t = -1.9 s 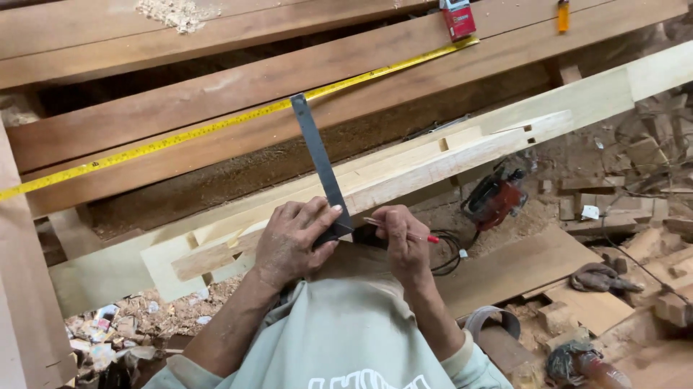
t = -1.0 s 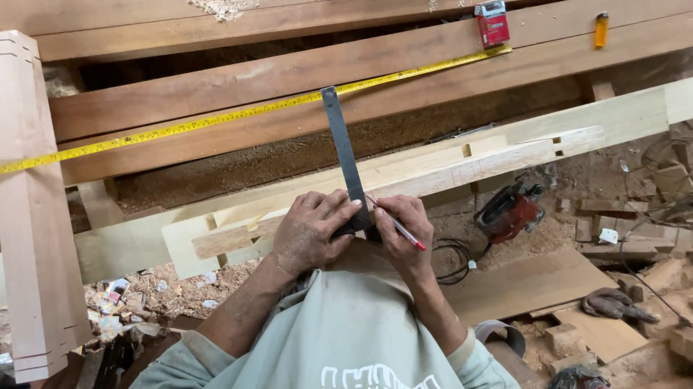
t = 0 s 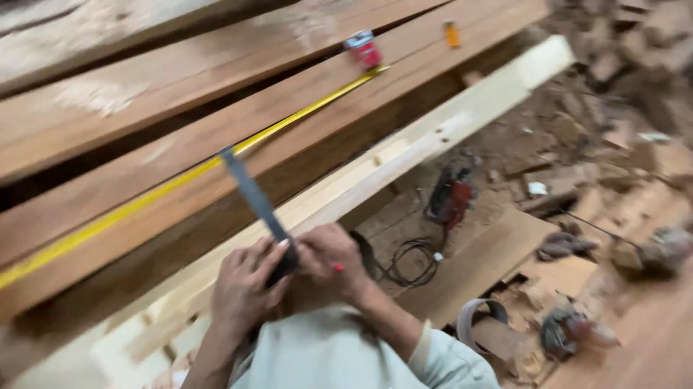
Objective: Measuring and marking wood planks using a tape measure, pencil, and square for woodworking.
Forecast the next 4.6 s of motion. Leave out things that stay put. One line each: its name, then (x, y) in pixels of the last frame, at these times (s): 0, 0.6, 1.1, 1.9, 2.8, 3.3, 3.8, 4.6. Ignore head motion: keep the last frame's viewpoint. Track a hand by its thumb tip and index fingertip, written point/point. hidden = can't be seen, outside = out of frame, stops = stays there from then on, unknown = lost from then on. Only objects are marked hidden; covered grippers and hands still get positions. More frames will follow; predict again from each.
dark metal try square: (260, 205) (246, 200) (250, 209) stops
red-capped pen: (327, 261) (321, 256) (315, 260) (311, 249) (313, 248) (313, 247) (331, 251) (320, 258)
left hand: (291, 274)/(284, 244) (277, 261)/(272, 238) (280, 278)/(274, 247) stops
right hand: (299, 246)/(295, 243) (306, 252)/(304, 252) (302, 258)/(295, 262) (290, 262)/(285, 256) (291, 262)/(286, 256) (290, 262)/(285, 258) (319, 237)/(307, 243) (305, 250)/(302, 246)

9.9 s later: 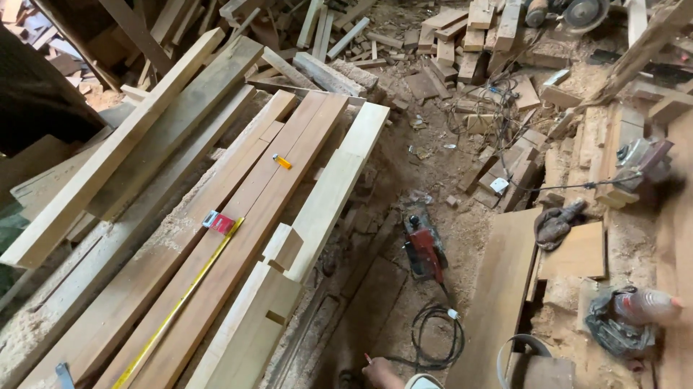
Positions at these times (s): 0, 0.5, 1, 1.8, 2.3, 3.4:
red-capped pen: (368, 360) (392, 365) hidden hidden hidden hidden
pale notched plank with grooves: (240, 346) (240, 346) (240, 346) (231, 371) (236, 371) outside
right hand: (373, 378)/(372, 378) (393, 370)/(386, 367) (374, 384)/(371, 388) (389, 371)/(389, 373) (361, 351)/(364, 354) (265, 315)/(284, 314)

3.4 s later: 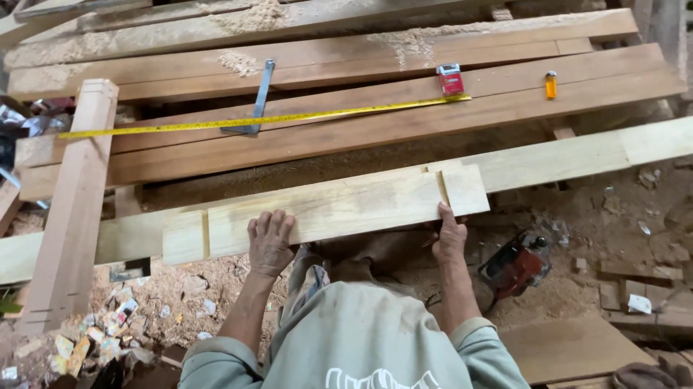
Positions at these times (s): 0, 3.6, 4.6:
pale notched plank with grooves: (330, 210) (313, 211) (313, 211)
pinkish wood rail with marked ends: (68, 203) (134, 133) (343, 207)
left hand: (284, 241)/(292, 221) (125, 266)/(93, 246) (221, 262)/(180, 233)
right hand: (439, 201)/(441, 211) (340, 284)/(349, 278) (458, 211)/(480, 197)

